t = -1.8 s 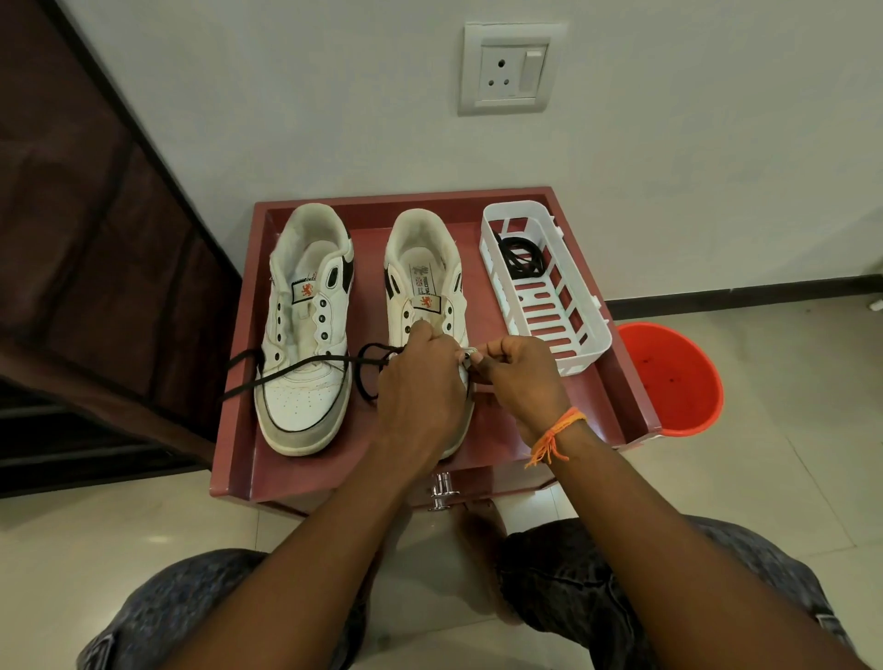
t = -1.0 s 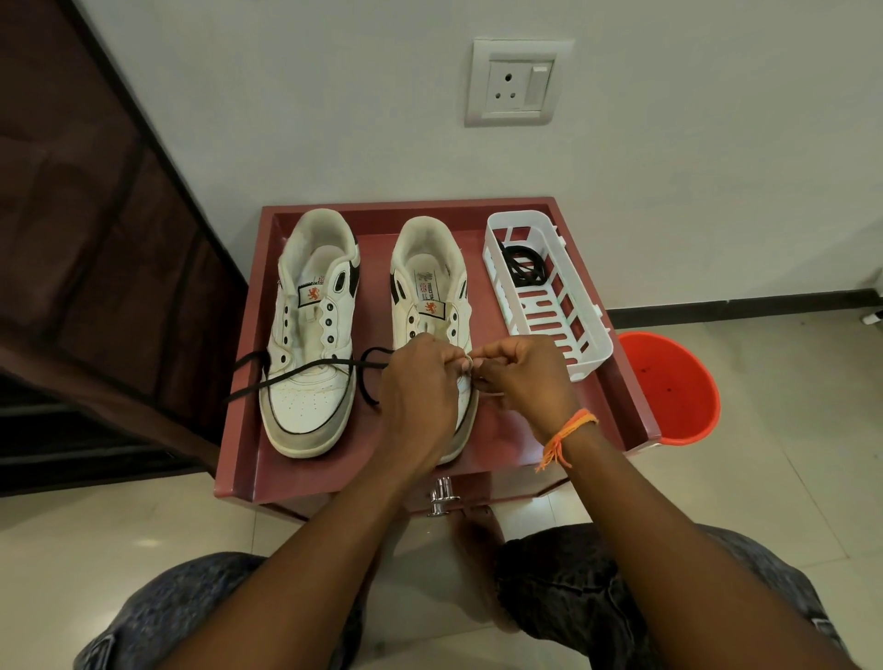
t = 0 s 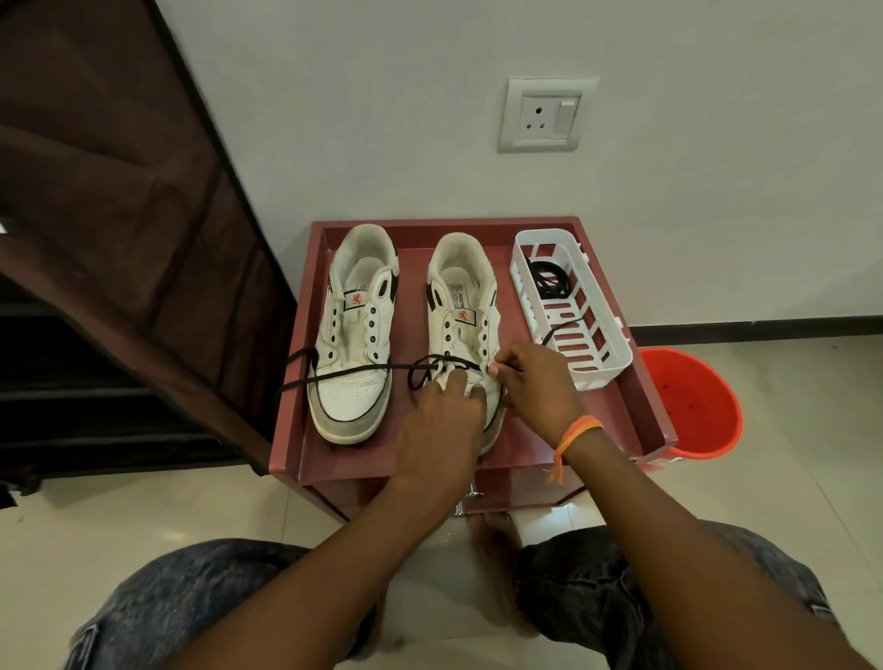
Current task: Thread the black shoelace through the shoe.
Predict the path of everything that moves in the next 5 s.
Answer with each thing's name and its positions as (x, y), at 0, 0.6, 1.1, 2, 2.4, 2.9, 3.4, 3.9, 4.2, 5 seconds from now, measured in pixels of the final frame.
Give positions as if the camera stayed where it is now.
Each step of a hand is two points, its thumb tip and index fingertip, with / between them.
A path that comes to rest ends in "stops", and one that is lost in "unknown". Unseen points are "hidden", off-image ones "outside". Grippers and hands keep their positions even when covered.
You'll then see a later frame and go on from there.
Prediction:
black shoelace: (411, 366) (421, 366) (429, 368) (432, 369) (467, 368) (453, 315) outside hidden hidden (474, 382)
left hand: (466, 408)/(475, 384) (453, 417)/(466, 422) (460, 407)/(467, 418) (469, 410)/(462, 403) (423, 363)/(416, 385) (476, 56)/(513, 76) unknown
right hand: (496, 368)/(497, 373) (587, 341)/(582, 329) (592, 326)/(584, 336) (552, 341)/(562, 358) (531, 358)/(552, 373) (642, 89)/(612, 111) unknown

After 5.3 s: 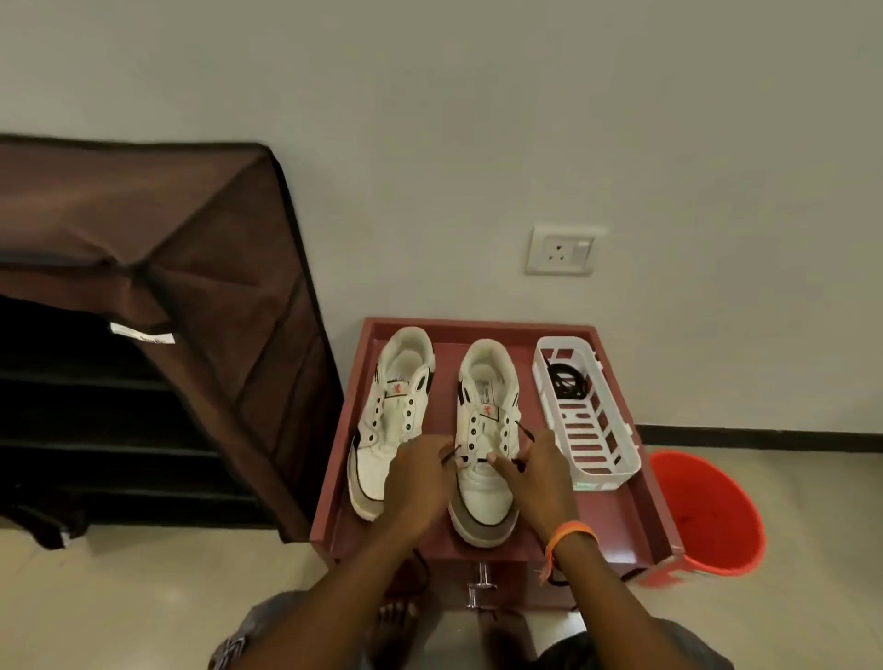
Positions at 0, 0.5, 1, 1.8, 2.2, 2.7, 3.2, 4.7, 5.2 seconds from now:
black shoelace: (479, 460) (483, 457) (488, 458) (481, 452) (481, 450) (481, 448) (474, 435) stops
left hand: (459, 458)/(456, 470) (427, 444)/(434, 454) (456, 434)/(464, 431) (476, 440)/(477, 437) (480, 443)/(481, 438) (469, 441)/(473, 441) (399, 383)/(394, 380) (407, 369)/(409, 387) (459, 415)/(452, 428)
right hand: (491, 452)/(518, 452) (492, 457)/(521, 452) (522, 430)/(510, 433) (491, 445)/(486, 435) (492, 442)/(480, 446) (485, 448)/(486, 405) (512, 434)/(510, 421) (501, 427)/(514, 438) (499, 427)/(514, 437)

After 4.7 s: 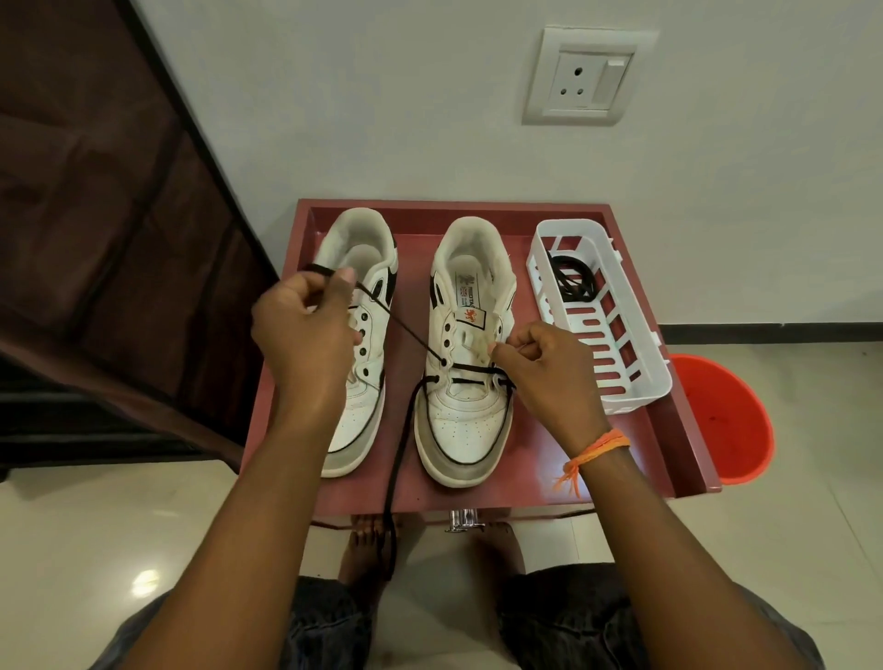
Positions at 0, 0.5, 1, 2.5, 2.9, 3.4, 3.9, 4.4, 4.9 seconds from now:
black shoelace: (453, 366) (452, 366) (458, 367) (433, 374) (435, 370) (493, 388) (446, 352) (480, 380) (483, 350)
left hand: (350, 268)/(356, 296) (434, 333)/(423, 351) (453, 341)/(417, 388) (451, 335)/(466, 306) (382, 406)/(373, 421) (502, 369)/(503, 323) (397, 359)/(412, 365) (478, 333)/(481, 303) (467, 351)/(486, 349)
right hand: (493, 346)/(510, 358) (490, 345)/(509, 357) (490, 345)/(511, 356) (445, 374)/(425, 353) (563, 297)/(542, 288) (515, 332)/(494, 342) (580, 309)/(560, 304) (507, 343)/(478, 329) (509, 348)/(497, 350)

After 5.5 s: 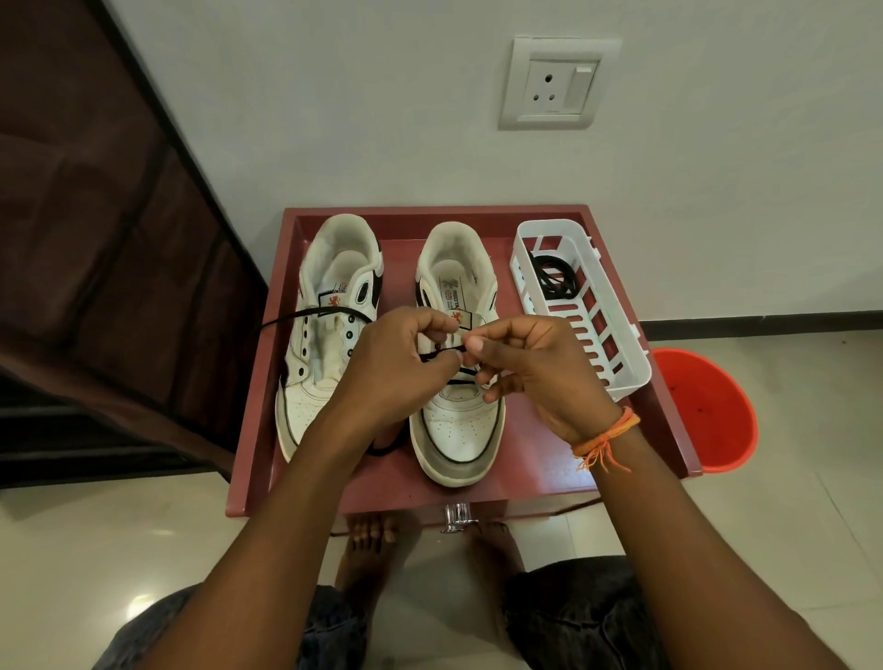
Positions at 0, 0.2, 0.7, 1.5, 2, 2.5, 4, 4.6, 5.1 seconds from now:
black shoelace: (448, 351) (460, 368) (468, 369) (473, 372) (479, 373) (476, 373) (455, 369) stops
left hand: (455, 349)/(464, 332) (464, 340)/(469, 335) (463, 349)/(471, 353) (455, 356)/(473, 364) (467, 355)/(475, 355) (472, 356)/(478, 354) (450, 347)/(463, 318) stops
right hand: (473, 344)/(467, 342) (473, 340)/(470, 336) (475, 356)/(489, 359) (493, 363)/(490, 354) (487, 367)/(490, 361) (489, 361)/(489, 368) (481, 344)/(498, 370) (570, 313)/(565, 325) (518, 339)/(525, 356)

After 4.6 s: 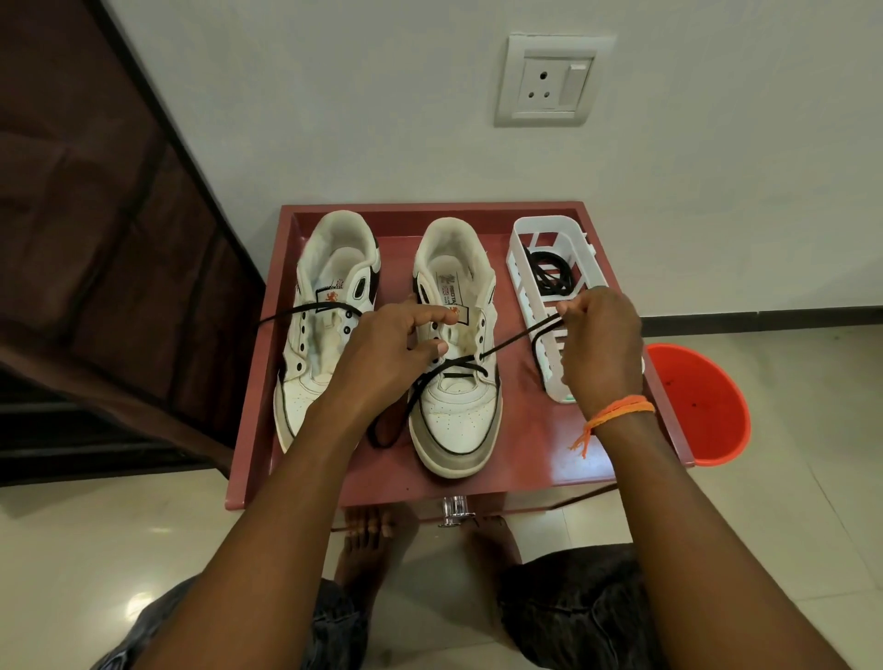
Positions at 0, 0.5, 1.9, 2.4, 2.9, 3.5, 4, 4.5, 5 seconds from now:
black shoelace: (458, 362) (458, 362) (465, 360) (465, 361) (467, 361) (455, 375) (437, 324) (451, 338) (461, 363)
left hand: (444, 343)/(458, 315) (446, 342)/(459, 314) (445, 343)/(459, 313) (447, 343)/(460, 313) (439, 351)/(439, 276) (363, 264)/(355, 217) (409, 323)/(418, 306) (413, 342)/(421, 341) (460, 301)/(458, 276)
right hand: (564, 308)/(560, 320) (513, 334)/(520, 351) (548, 327)/(542, 342) (510, 335)/(522, 359) (522, 322)/(528, 337) (354, 386)/(380, 415) (377, 356)/(407, 297) (508, 300)/(485, 316) (472, 295)/(455, 287)

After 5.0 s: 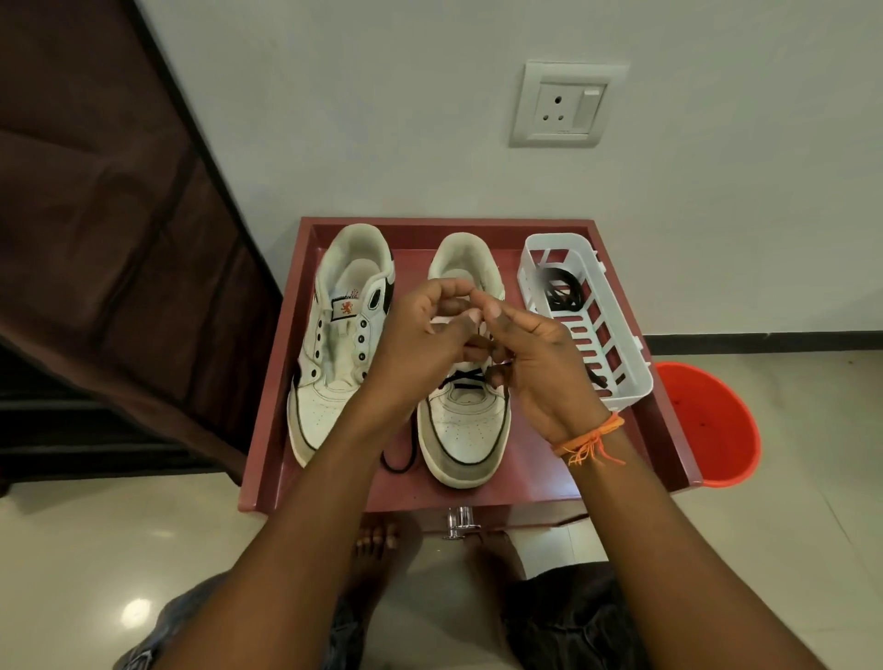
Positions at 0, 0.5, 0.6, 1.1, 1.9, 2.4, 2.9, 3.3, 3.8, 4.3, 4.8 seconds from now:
black shoelace: (472, 374) (474, 371) (477, 373) (485, 370) (491, 367) (480, 369) (483, 353) (481, 358) (483, 358) (490, 359) (484, 364)
left hand: (472, 314)/(471, 290) (464, 356)/(466, 362) (466, 360)/(469, 363) (465, 351)/(472, 354) (471, 345)/(480, 351) (477, 344)/(481, 334) (439, 327)/(473, 299) (453, 334)/(469, 343) stops
right hand: (485, 308)/(468, 300) (488, 324)/(493, 333) (481, 331)/(501, 341) (492, 343)/(492, 359) (505, 343)/(495, 350) (489, 352)/(487, 353) (554, 327)/(546, 323) (509, 335)/(510, 327) (509, 332)/(546, 313) (577, 309)/(619, 292) (509, 339)/(550, 312)

